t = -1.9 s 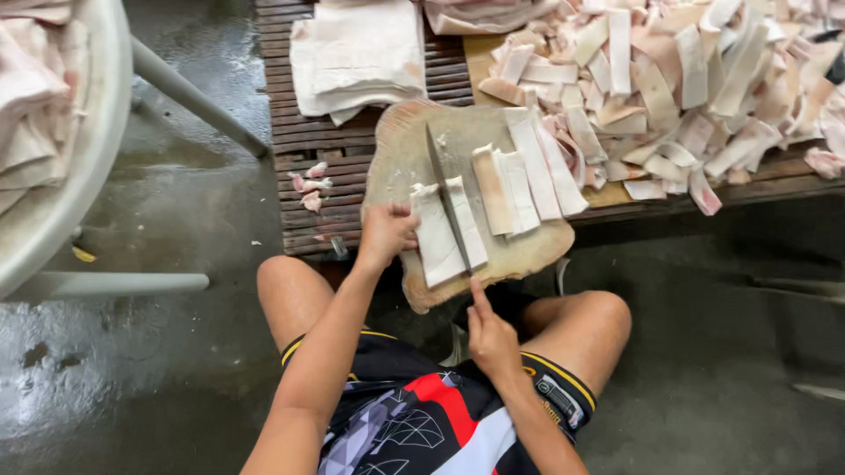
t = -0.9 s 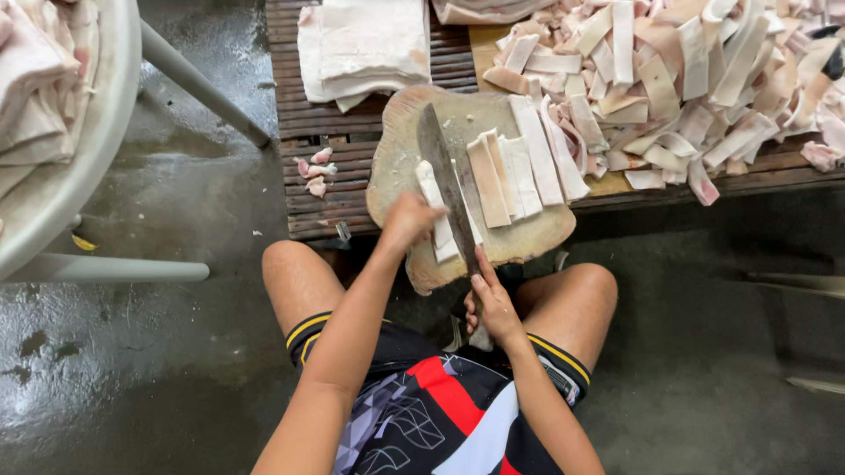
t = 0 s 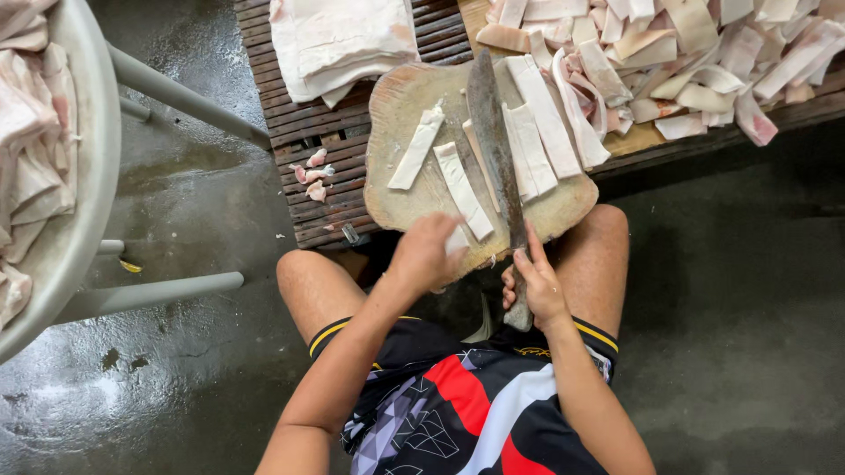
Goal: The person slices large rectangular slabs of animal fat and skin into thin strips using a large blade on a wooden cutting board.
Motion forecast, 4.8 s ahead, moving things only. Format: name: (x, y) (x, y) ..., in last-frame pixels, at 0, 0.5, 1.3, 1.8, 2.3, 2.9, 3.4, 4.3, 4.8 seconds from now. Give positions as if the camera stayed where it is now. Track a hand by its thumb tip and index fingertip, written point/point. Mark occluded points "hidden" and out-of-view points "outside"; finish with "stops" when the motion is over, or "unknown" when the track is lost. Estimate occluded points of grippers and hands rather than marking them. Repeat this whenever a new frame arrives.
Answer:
large steel knife: (502, 172) (489, 179) (405, 186) (465, 176) (578, 132) (630, 117) (578, 118) (604, 118) (666, 95)
bunch of fat strips: (528, 139) (528, 139) (528, 139) (528, 139) (528, 139) (508, 132) (460, 123) (557, 38) hidden
small scrap of skin: (456, 240) (444, 239) (428, 238) (432, 238) hidden hidden hidden hidden hidden
left hand: (457, 239)/(456, 207) (449, 238)/(461, 218) (359, 259)/(361, 252) (411, 240)/(407, 225) (413, 196)/(416, 182) (572, 138)/(492, 98) (482, 148)/(452, 103) (556, 52)/outside (446, 159)/(418, 115)
right hand: (517, 255)/(528, 222) (518, 260)/(526, 224) (496, 326)/(492, 299) (510, 297)/(512, 258) (574, 248)/(592, 211) (601, 229)/(622, 200) (569, 236)/(585, 204) (593, 227)/(607, 196) (600, 209)/(641, 182)

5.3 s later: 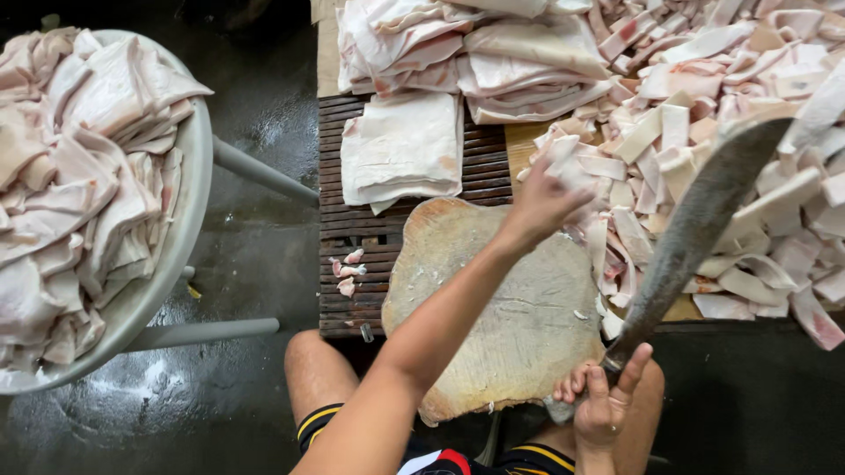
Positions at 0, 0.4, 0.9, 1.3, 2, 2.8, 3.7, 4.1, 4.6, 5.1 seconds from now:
large steel knife: (687, 248) (654, 231) (616, 214) (618, 220) (571, 248) outside (489, 316) (501, 308) (535, 290) (510, 300)
square slab of fat and skin: (407, 142) (416, 139) (396, 143) (416, 124) (481, 314) (471, 301) (469, 306) (473, 333) (452, 299) (436, 275)
left hand: (586, 196)/(560, 161) (406, 162)/(367, 161) (372, 175)/(357, 174) (396, 128)/(381, 116) (440, 288)/(443, 269) (425, 275)/(426, 255) (438, 281)/(435, 259) (457, 330)/(462, 314) (416, 272)/(407, 260) (400, 273)/(389, 264)
right hand: (591, 375)/(640, 347) (578, 379)/(625, 353) (565, 351)/(603, 321) (561, 347)/(601, 317) (567, 368)/(585, 331) outside/(576, 446) (504, 429)/(507, 400) (514, 413)/(523, 377) (533, 442)/(548, 402) (529, 415)/(537, 383)

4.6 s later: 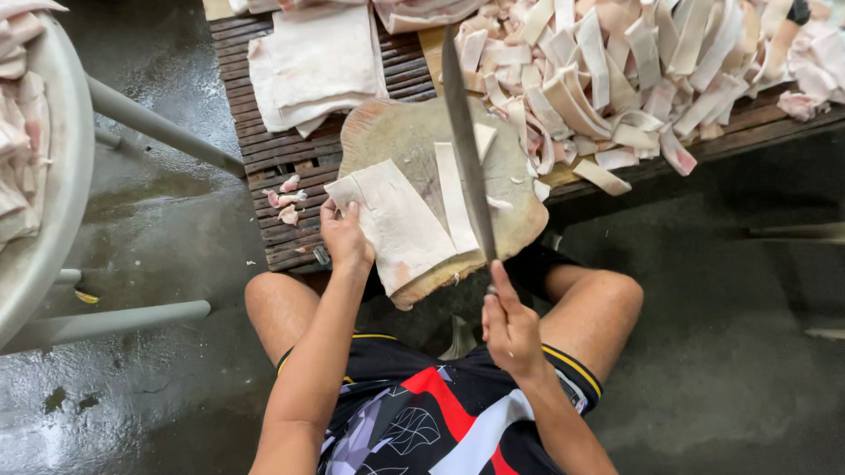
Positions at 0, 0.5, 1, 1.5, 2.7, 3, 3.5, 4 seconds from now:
large steel knife: (471, 172) (449, 198) (569, 142) (490, 139) (433, 197) (591, 140) (476, 138) (428, 202)
square slab of fat and skin: (393, 224) (373, 206) (415, 233) (405, 232) (407, 235) (417, 229) (416, 226) (412, 234)
left hand: (355, 201)/(344, 191) (339, 207)/(325, 201) (375, 237)/(373, 222) (372, 233)/(368, 215) (381, 230)/(382, 226) (387, 222)/(389, 218) (386, 221)/(388, 220) (399, 237)/(398, 230)
right hand: (491, 303)/(498, 264) (482, 293)/(484, 262) (530, 322)/(533, 302) (509, 270)/(516, 231) (469, 294)/(468, 262) (499, 318)/(513, 285) (503, 299)/(510, 261) (468, 307)/(469, 276)

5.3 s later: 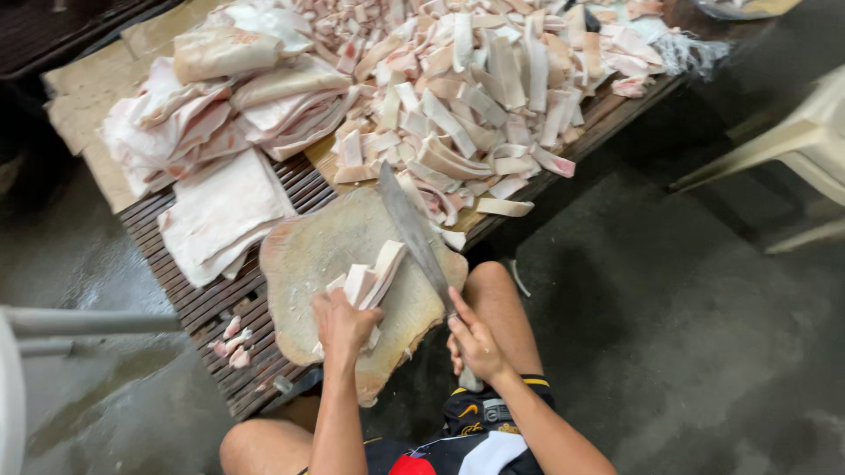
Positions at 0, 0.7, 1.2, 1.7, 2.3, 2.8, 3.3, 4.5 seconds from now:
large steel knife: (422, 253) (417, 258) (412, 257) (414, 257) (423, 275) (473, 143) hidden (398, 282)
square slab of fat and skin: (227, 211) (227, 211) (227, 211) (227, 211) (227, 211) (227, 211) (212, 199) (319, 318)
left hand: (373, 311)/(340, 296) (403, 307)/(364, 287) (403, 304)/(359, 271) (387, 298)/(352, 285) (382, 282)/(358, 260) (365, 175)/(349, 164) (219, 226)/(198, 242) (295, 316)/(295, 304)
right hand: (450, 326)/(450, 293) (444, 337)/(446, 293) (447, 346)/(447, 297) (449, 325)/(452, 284) (486, 290)/(495, 248) (471, 253)/(496, 205) unknown

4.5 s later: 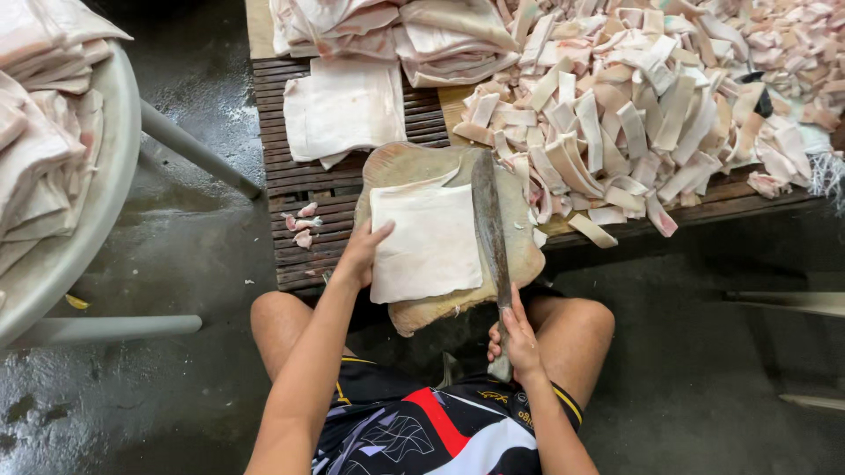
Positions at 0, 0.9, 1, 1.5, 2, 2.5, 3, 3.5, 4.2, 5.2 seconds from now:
large steel knife: (494, 244) (488, 226) (485, 213) (442, 221) (437, 199) (486, 207) (457, 227) (457, 228) (447, 226) (440, 215)
square slab of fat and skin: (425, 240) (430, 227) (440, 233) (429, 226) (443, 274) (411, 248) (427, 259) (428, 257) (421, 252) (406, 239)
left hand: (391, 229)/(391, 219) (407, 242)/(407, 235) (420, 251)/(419, 243) (404, 249)/(404, 237) (447, 241)/(450, 236) (370, 247)/(367, 239) (389, 264)/(380, 254) (383, 268)/(375, 245) (393, 264)/(383, 248) (390, 254)/(379, 243)
right hand: (506, 310)/(513, 284) (506, 326)/(513, 291) (509, 327)/(514, 289) (467, 309)/(468, 279) (475, 321)/(480, 291) (501, 291)/(508, 260) (475, 322)/(478, 290) (486, 327)/(490, 300) (475, 322)/(475, 294) (466, 302)/(469, 273)

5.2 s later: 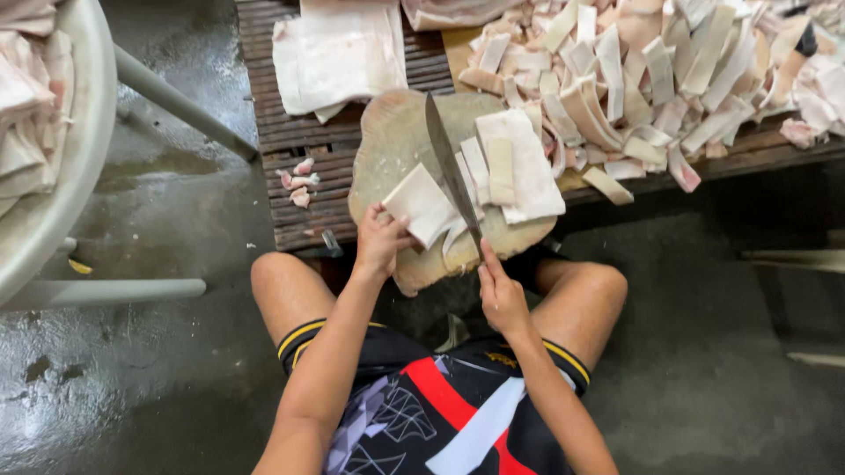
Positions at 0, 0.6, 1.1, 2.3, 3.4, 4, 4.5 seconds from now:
large steel knife: (457, 185) (464, 204) (466, 172) (487, 209) (454, 213) (430, 192) (468, 201)
square slab of fat and skin: (422, 206) (410, 220) (423, 226) (437, 228) (441, 232) (435, 223) (419, 223)
left hand: (404, 225)/(392, 213) (392, 228)/(387, 219) (398, 232)/(400, 220) (426, 231)/(432, 202) (405, 256)/(409, 245) (399, 242)/(403, 235) (404, 238)/(407, 220)
right hand: (482, 276)/(485, 245) (490, 298)/(495, 264) (496, 314)/(509, 271) (501, 318)/(513, 281) (476, 311)/(483, 278) (469, 312)/(473, 283) (488, 291)/(496, 261)

